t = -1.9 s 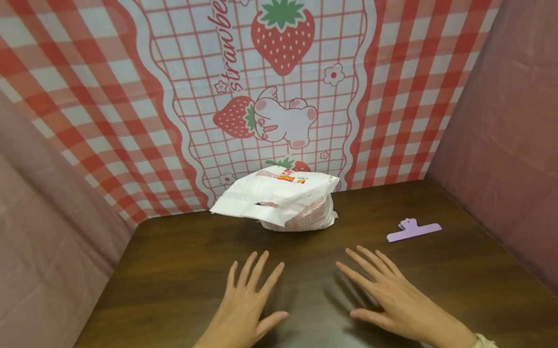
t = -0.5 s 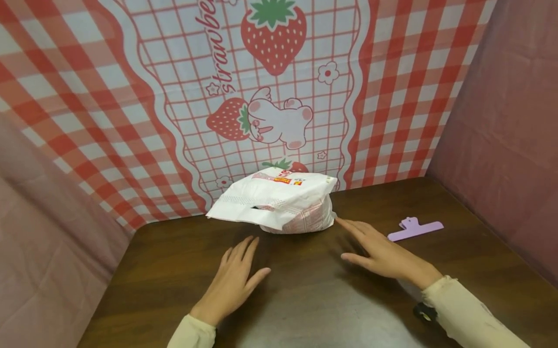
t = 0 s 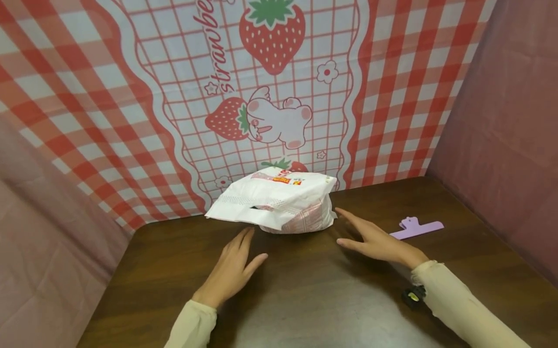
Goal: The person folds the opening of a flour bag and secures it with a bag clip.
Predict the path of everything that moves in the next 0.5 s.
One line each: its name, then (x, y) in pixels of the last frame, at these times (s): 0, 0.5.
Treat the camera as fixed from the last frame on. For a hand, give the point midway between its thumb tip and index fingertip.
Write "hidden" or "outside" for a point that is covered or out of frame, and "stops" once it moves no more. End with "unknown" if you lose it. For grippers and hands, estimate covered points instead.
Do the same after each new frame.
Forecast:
left hand: (264, 240) (267, 221)
right hand: (344, 225) (334, 210)

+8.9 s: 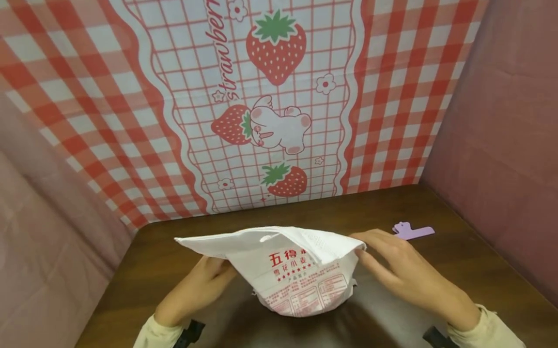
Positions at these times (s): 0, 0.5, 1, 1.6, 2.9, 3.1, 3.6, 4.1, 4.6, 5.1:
white flour bag with red print: (295, 268) (292, 258) (293, 254) (295, 254) (300, 250) (298, 248) (297, 238) (295, 234) (294, 239) (295, 238)
left hand: (253, 253) (259, 259) (256, 250) (247, 244) (249, 240) (249, 240) (248, 227) (248, 221) (245, 223) (245, 224)
right hand: (356, 247) (353, 237) (335, 226) (342, 220) (347, 220) (347, 217) (345, 208) stops

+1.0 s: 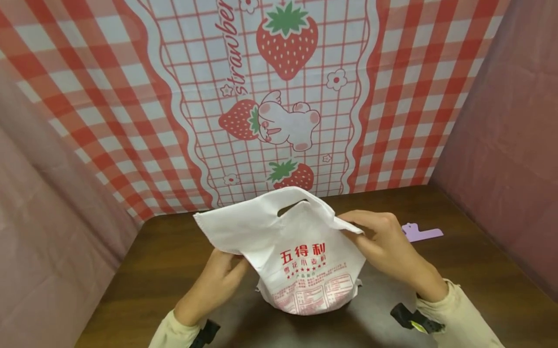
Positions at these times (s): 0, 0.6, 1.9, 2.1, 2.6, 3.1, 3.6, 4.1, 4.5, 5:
white flour bag with red print: (300, 253) (303, 254) (307, 250) (306, 247) (305, 238) stops
left hand: (263, 248) (253, 242) (256, 238) (256, 238) (255, 225) (256, 218) (252, 220) (252, 221) (249, 218) (228, 202)
right hand: (345, 227) (352, 221) (357, 220) (357, 218) (354, 208) stops

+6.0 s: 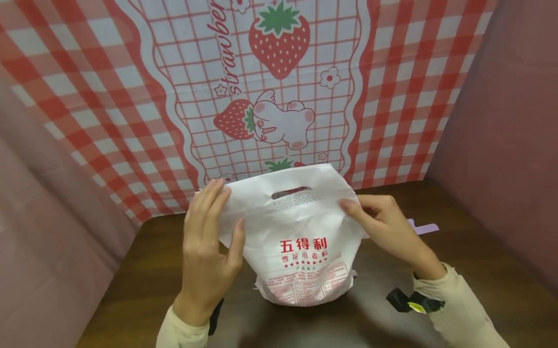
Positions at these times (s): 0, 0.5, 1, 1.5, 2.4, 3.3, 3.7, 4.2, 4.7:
left hand: (241, 205) (269, 200) (291, 193) (299, 189) (298, 192) (296, 190) (293, 192) stops

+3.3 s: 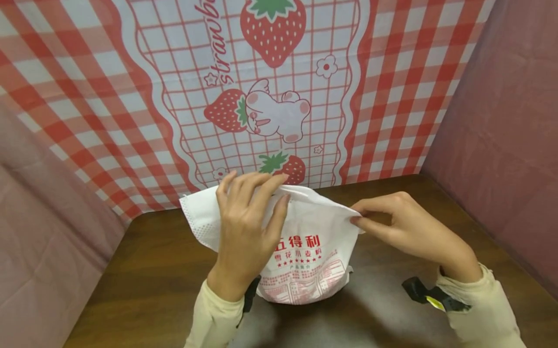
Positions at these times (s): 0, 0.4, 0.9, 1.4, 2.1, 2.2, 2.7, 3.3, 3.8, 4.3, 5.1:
left hand: (292, 187) (288, 188) (285, 188) (284, 187) (278, 191) (277, 192) (276, 191) (291, 200) (295, 202) (297, 210) (297, 217)

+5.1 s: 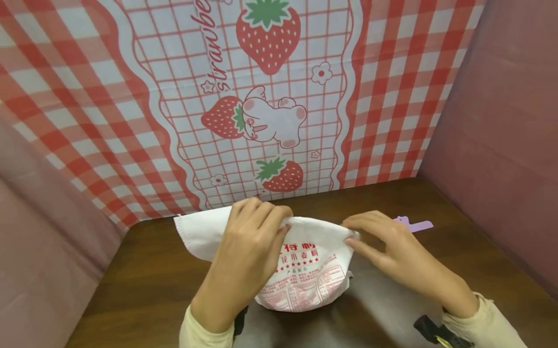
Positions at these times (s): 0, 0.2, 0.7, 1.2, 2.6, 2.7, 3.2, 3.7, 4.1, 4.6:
right hand: (348, 237) (335, 234) (291, 225) (294, 229) (314, 232) (316, 233) (329, 237) (336, 236) (345, 238) (349, 239)

